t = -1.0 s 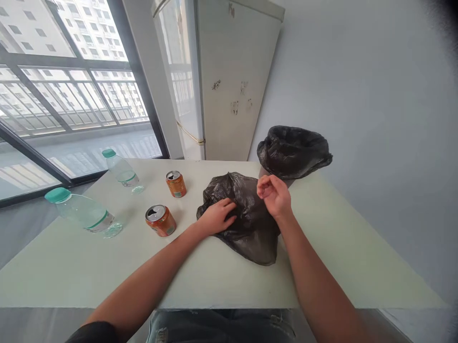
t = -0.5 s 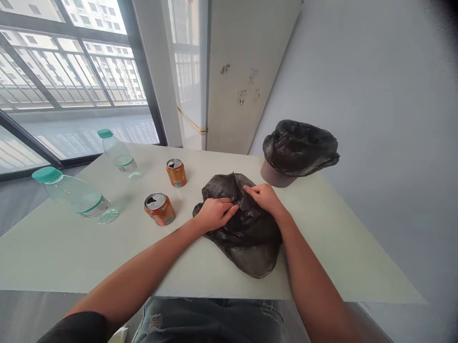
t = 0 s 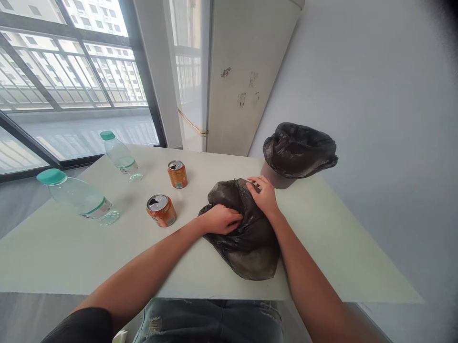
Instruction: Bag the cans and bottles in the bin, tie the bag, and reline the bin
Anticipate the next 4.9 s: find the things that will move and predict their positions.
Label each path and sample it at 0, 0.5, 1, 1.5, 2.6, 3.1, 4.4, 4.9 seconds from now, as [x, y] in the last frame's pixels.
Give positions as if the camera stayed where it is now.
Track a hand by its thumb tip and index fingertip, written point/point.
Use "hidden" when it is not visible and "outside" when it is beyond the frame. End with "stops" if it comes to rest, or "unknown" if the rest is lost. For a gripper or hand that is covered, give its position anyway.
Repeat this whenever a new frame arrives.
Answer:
loose black plastic bag: [243, 232] [242, 235] [242, 231] [243, 230] [241, 232] [241, 230] [232, 216] [229, 227]
left hand: [237, 224]/[234, 224] [236, 226]/[233, 228] [238, 221]/[235, 223] [240, 211]/[233, 214] [237, 208]/[231, 210] [231, 202]/[231, 197] [229, 204]/[230, 184] [224, 203]/[226, 206]
right hand: [249, 183]/[246, 180] [239, 188]/[235, 183] [248, 185]/[249, 177] [247, 185]/[248, 184] [245, 188]/[246, 188] [250, 185]/[246, 186] [267, 187]/[265, 188] [248, 217]/[246, 212]

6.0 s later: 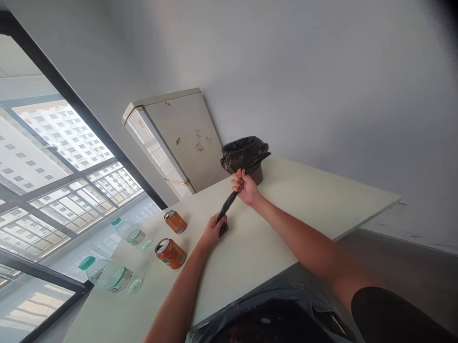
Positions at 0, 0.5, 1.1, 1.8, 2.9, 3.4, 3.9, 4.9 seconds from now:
loose black plastic bag: [227, 206] [221, 214] [225, 207] [232, 210] [232, 215] [232, 216] [232, 211] [225, 203]
left hand: [227, 217]/[225, 225] [211, 211]/[227, 223] [225, 224]/[221, 227] [229, 224]/[227, 227] [231, 231]/[239, 230] [223, 228]/[238, 230] [225, 225]/[226, 229] [225, 219]/[224, 226]
right hand: [240, 168]/[240, 178] [230, 202]/[221, 205] [225, 187]/[224, 196] [237, 201]/[244, 193] [241, 208]/[244, 197] [241, 209]/[243, 199] [238, 206]/[241, 200] [217, 204]/[217, 209]

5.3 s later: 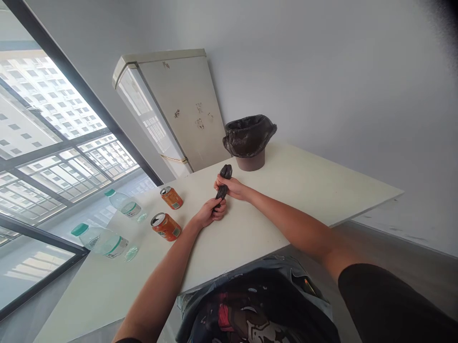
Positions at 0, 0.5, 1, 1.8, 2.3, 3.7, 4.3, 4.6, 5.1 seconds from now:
loose black plastic bag: [223, 185] [219, 192] [217, 199] [216, 198] [215, 198] [215, 193] [214, 193] [215, 196] [217, 196]
left hand: [223, 198]/[220, 206] [219, 194]/[219, 204] [218, 196]/[220, 203] [219, 205]/[222, 200] [214, 190]/[220, 201] [215, 190]/[214, 199] [214, 190]/[213, 198] [212, 189]/[218, 200] [218, 194]/[218, 195]
right hand: [218, 175]/[224, 185] [220, 188]/[219, 190] [217, 190]/[215, 192] [215, 191]/[216, 191] [218, 191]/[218, 193] [212, 187]/[212, 185] [215, 187]/[214, 186] [219, 188]/[217, 188] [216, 187]/[218, 186]

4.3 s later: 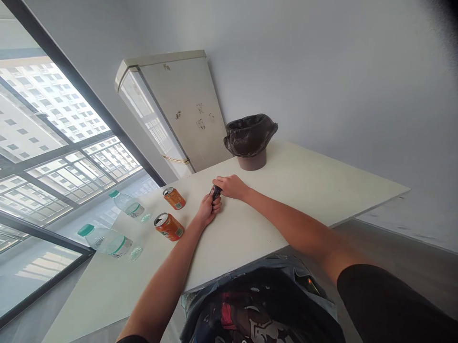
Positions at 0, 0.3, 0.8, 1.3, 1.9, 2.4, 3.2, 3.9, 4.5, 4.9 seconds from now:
loose black plastic bag: [216, 192] [217, 196] [219, 195] [219, 194] [211, 189] [212, 197] [172, 206] [171, 207] [169, 212] [172, 211]
left hand: [216, 190]/[215, 198] [214, 189]/[220, 200] [220, 193]/[220, 195] [220, 194]/[219, 196] [213, 191]/[213, 191] [223, 199]/[224, 197] [220, 194]/[218, 202] stops
right hand: [217, 187]/[216, 186] [220, 188]/[219, 188] [217, 187]/[220, 186] [219, 186]/[220, 186] [219, 178]/[215, 173] [211, 189]/[214, 189] [212, 190]/[217, 195] stops

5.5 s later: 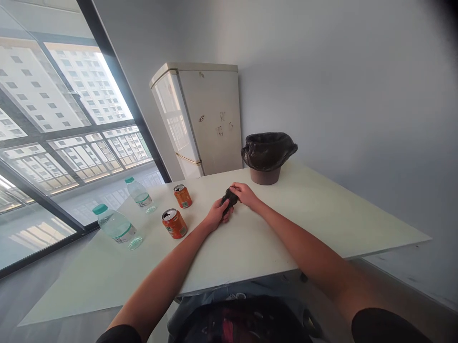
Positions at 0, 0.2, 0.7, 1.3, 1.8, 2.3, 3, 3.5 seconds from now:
loose black plastic bag: [230, 199] [236, 195] [245, 194] [243, 195] [259, 199] [286, 196] stops
left hand: [230, 199]/[230, 204] [230, 199]/[230, 205] [232, 200]/[232, 206] [234, 202]/[232, 207] [234, 204]/[234, 205] [237, 206]/[236, 212] stops
right hand: [228, 188]/[231, 193] [231, 184]/[235, 190] [238, 190]/[240, 191] [242, 192]/[240, 189] [253, 186]/[246, 185] [245, 194]/[245, 189] [256, 176]/[255, 174] [264, 164]/[266, 152]

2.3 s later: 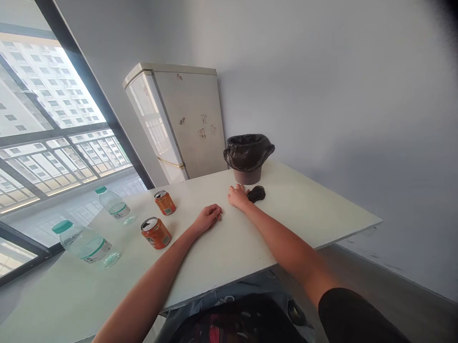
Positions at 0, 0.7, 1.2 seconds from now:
right hand: [230, 195]/[230, 191] [239, 177]/[238, 175] [245, 165]/[247, 154]

